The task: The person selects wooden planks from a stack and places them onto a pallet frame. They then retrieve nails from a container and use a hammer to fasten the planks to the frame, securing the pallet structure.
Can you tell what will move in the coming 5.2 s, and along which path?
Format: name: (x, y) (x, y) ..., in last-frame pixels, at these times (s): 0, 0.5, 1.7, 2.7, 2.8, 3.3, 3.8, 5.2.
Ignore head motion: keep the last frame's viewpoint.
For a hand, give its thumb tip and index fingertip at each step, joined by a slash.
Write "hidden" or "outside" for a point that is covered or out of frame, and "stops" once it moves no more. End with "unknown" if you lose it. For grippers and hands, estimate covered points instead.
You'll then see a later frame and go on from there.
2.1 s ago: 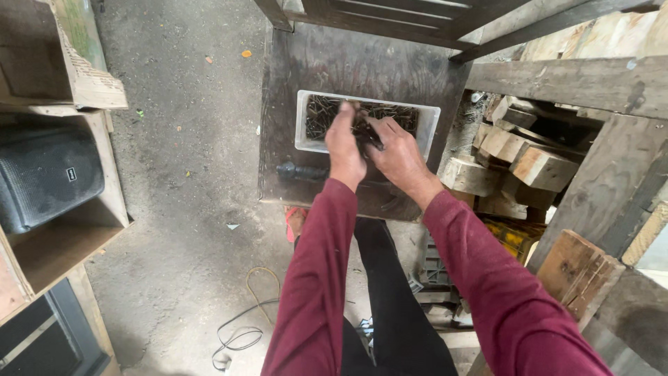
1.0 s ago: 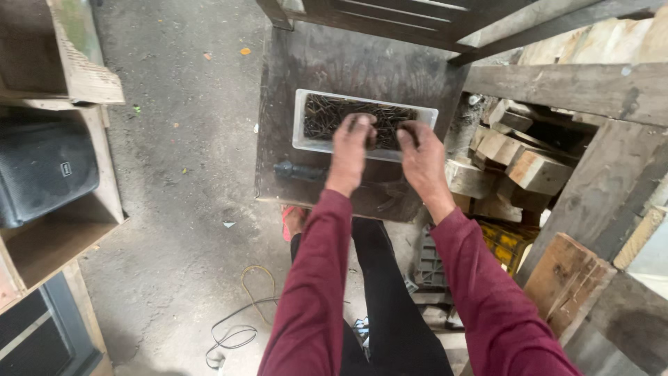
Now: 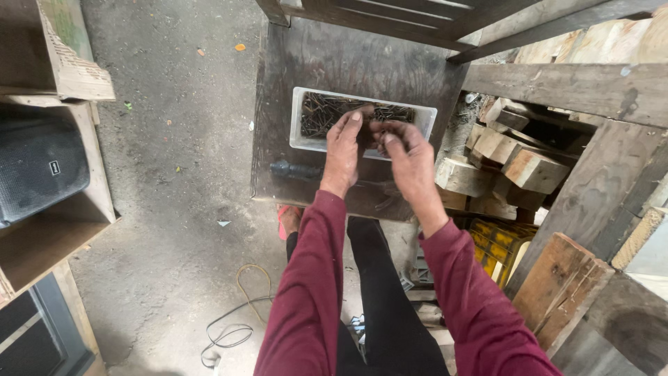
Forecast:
handful of dark nails: (364, 132) (338, 143) (326, 141) (319, 152) (316, 147) (326, 139) (335, 143) (336, 166)
left hand: (356, 114)/(370, 113) (329, 122)/(345, 123) (301, 115)/(329, 121) (298, 126)/(314, 135) (296, 123)/(313, 137) (310, 112)/(329, 123) (332, 121)/(338, 134) (336, 148)/(342, 138)
right hand: (388, 137)/(383, 124) (378, 132)/(378, 120) (342, 148)/(345, 140) (360, 127)/(366, 124) (364, 126)/(369, 123) (373, 138)/(373, 136) (376, 143)/(376, 143) (362, 145)/(349, 152)

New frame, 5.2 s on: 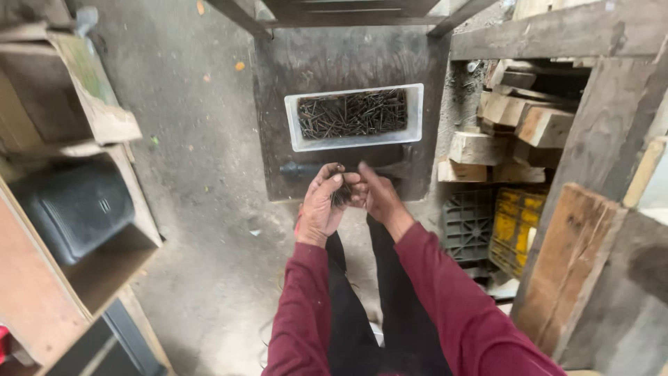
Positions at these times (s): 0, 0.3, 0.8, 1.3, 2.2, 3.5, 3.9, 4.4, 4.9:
claw hammer with black handle: (350, 170) (356, 171) (508, 240) outside outside outside outside outside outside
handful of dark nails: (340, 193) (338, 190) (434, 236) outside outside outside outside outside outside
left hand: (338, 176)/(342, 166) (335, 172)/(340, 171) (441, 213)/(443, 221) outside outside outside outside outside outside
right hand: (363, 166)/(350, 175) (368, 155)/(362, 161) (478, 288)/(479, 265) outside outside outside outside outside outside

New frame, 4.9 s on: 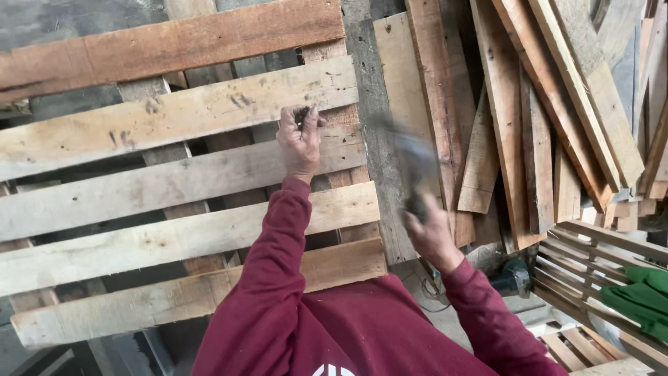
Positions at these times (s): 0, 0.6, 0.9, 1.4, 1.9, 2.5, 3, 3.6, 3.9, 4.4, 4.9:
claw hammer with black handle: (414, 183) (364, 151) (361, 157) (375, 146) (372, 137) (374, 155) (377, 158) (377, 136) (379, 134) (367, 130) (369, 133)
handful of dark nails: (301, 117) (302, 111) (310, 101) (319, 69) (313, 66) (304, 65) (317, 82) (322, 87) (325, 84) (285, 63) (285, 57)
left hand: (315, 112)/(310, 116) (298, 88)/(297, 89) (313, 74)/(313, 78) (325, 62)/(321, 57) (324, 61)/(318, 62) (319, 60)/(314, 65) (331, 81)/(331, 78) (336, 88)/(333, 82) (337, 88)/(335, 86) (292, 57)/(291, 46) (294, 55)/(297, 60)
right hand: (407, 209)/(401, 205) (365, 183)/(369, 184) (359, 190)/(367, 191) (376, 173)/(361, 189) (377, 160)/(358, 179) (371, 194)/(372, 199) (369, 197)/(373, 198) (368, 175)/(371, 177) (368, 172)/(372, 174) (371, 167)/(378, 170) (373, 163)/(374, 168)

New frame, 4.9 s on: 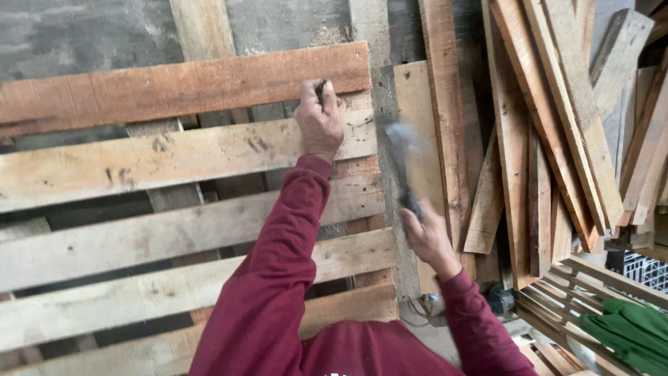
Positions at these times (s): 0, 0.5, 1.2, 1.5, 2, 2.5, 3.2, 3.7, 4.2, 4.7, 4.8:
claw hammer with black handle: (403, 178) (406, 165) (410, 248) (407, 261) (397, 215) (401, 205) (524, 222) (518, 253) (486, 186) (434, 149) (428, 126)
handful of dark nails: (319, 92) (316, 81) (350, 230) (351, 239) (344, 209) (349, 147) (334, 137) (310, 126) (309, 119) (323, 124) (327, 120)
left hand: (330, 91)/(331, 96) (324, 87)/(325, 87) (345, 204)/(355, 200) (344, 220)/(350, 222) (343, 189)/(351, 191) (365, 151)/(365, 144) (346, 134)/(350, 120) (320, 120)/(317, 121) (320, 114)/(324, 113) (323, 108)/(330, 95) (323, 105)/(331, 94)
right hand: (406, 210)/(405, 213) (397, 209)/(395, 201) (411, 290)/(409, 291) (405, 299)/(402, 297) (400, 258)/(401, 259) (400, 245)/(400, 247) (465, 271)/(451, 259) (532, 264)/(495, 252) (442, 247)/(436, 244) (424, 200)/(420, 199) (413, 176)/(411, 175)

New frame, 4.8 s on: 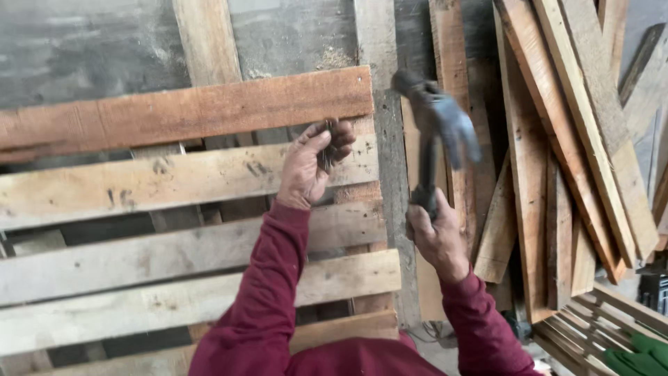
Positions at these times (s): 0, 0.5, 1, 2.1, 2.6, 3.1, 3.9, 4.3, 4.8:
claw hammer with black handle: (429, 159) (387, 160) (379, 168) (383, 170) (413, 162) (406, 150) (437, 174) (421, 165) (405, 155)
handful of dark nails: (328, 149) (328, 139) (318, 133) (323, 125) (306, 99) (288, 71) (284, 58) (283, 82) (290, 95)
left hand: (325, 135)/(333, 124) (325, 123)/(326, 119) (316, 109)/(320, 110) (340, 114)/(339, 106) (327, 100)/(331, 94) (302, 59)/(292, 65) (289, 54)/(293, 46) (290, 71)/(289, 56) (291, 82)/(295, 81)
right hand: (412, 208)/(411, 207) (382, 196)/(380, 198) (376, 203)/(374, 201) (385, 209)/(385, 213) (405, 209)/(402, 212) (408, 201)/(398, 201) (393, 178)/(389, 181) (399, 199)/(394, 197) (391, 192)/(390, 189)

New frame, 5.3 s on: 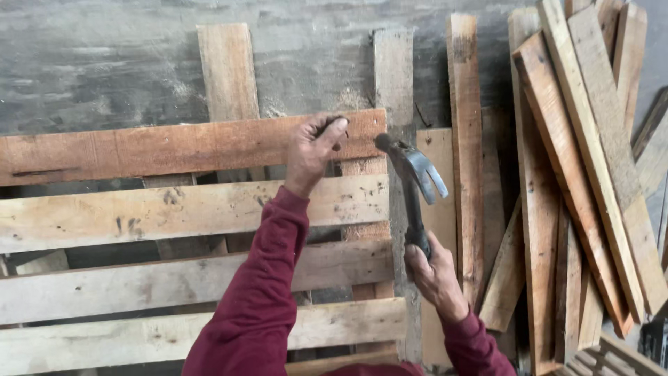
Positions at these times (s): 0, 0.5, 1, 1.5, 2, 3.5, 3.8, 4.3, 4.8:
claw hammer with black handle: (412, 204) (416, 203) (407, 190) (465, 199) (463, 226) (408, 324) (406, 345) (405, 356) outside
handful of dark nails: (326, 127) (335, 126) (337, 135) (288, 115) (290, 116) (349, 305) (355, 266) (355, 276) (338, 250)
left hand: (339, 127)/(344, 124) (349, 129)/(353, 119) (351, 135)/(353, 128) (295, 107)/(300, 108) (298, 109)/(301, 112) (349, 284)/(353, 286) (367, 273)/(369, 269) (365, 272)/(376, 269) (344, 242)/(346, 231)
right hand: (409, 243)/(406, 241) (407, 243)/(407, 241) (398, 240)/(398, 237) (429, 232)/(417, 216) (430, 236)/(421, 231) (407, 364)/(408, 359) outside outside outside

